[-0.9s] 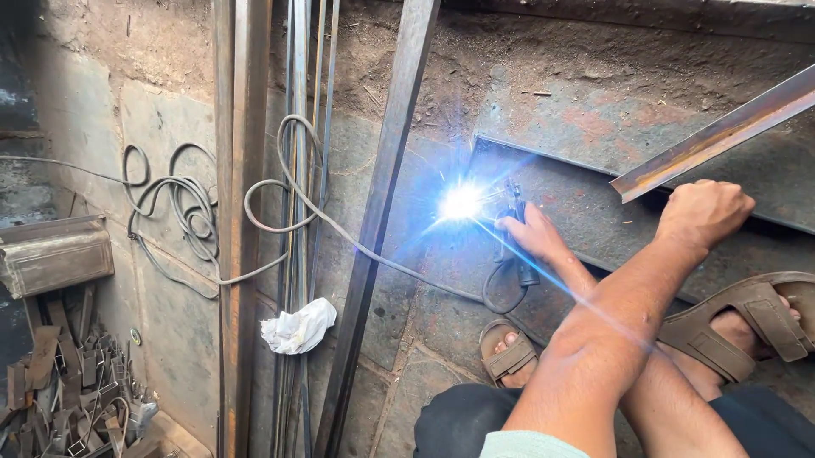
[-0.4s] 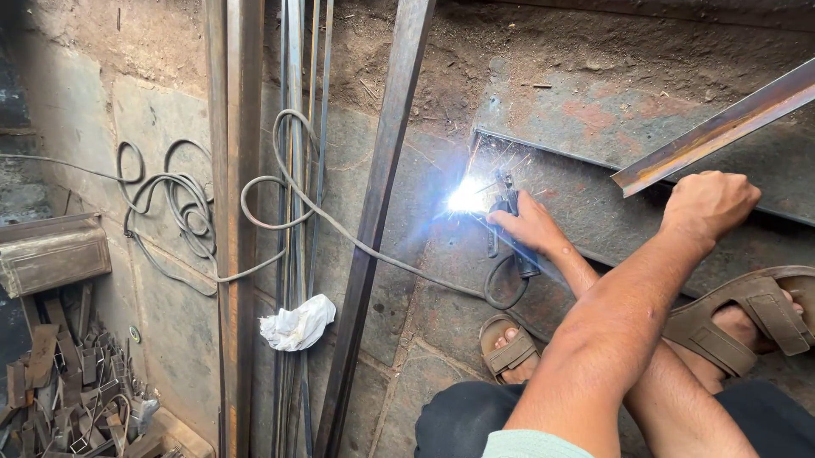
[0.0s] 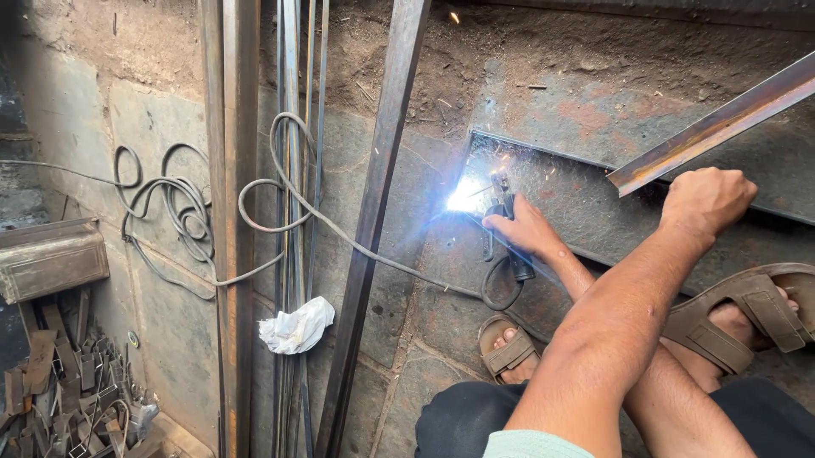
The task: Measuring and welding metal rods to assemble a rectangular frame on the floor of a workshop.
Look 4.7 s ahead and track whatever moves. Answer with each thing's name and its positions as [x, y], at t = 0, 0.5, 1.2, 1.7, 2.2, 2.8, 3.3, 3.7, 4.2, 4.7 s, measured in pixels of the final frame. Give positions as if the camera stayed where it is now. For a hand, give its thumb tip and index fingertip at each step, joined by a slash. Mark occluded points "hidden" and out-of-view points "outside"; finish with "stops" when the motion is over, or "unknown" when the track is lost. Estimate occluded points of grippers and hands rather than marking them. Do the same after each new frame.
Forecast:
welding electrode holder with cable: [508, 219] [518, 211] [491, 184] [526, 184] [532, 175] [535, 175] [537, 176] [529, 192] [558, 385] outside
left hand: [733, 196]/[732, 202] [738, 197]/[737, 204] [764, 192]/[763, 198] [762, 203]/[762, 208] [762, 203]/[761, 207] [754, 208]/[760, 211] [756, 207]/[759, 211] [752, 205]/[756, 209] [766, 196]/[764, 202] outside
right hand: [488, 222]/[509, 212] [489, 235]/[515, 206] [490, 208]/[514, 158] [529, 203]/[507, 174] [543, 197]/[512, 173] [546, 198]/[512, 177] [547, 194]/[511, 175] [531, 199]/[504, 187] [580, 387]/[552, 333] outside

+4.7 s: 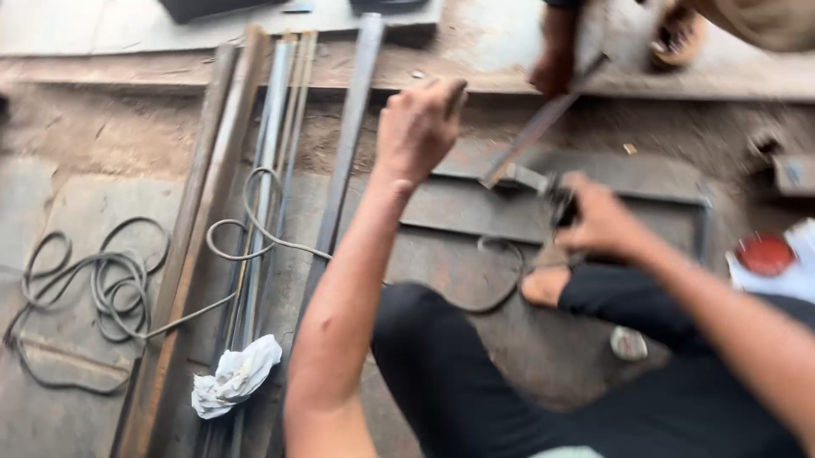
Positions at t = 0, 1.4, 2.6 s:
welding electrode holder with cable: [563, 207] outside hidden
right hand: [559, 237]/[561, 186] [681, 372]/[695, 367] [661, 370]/[673, 361]

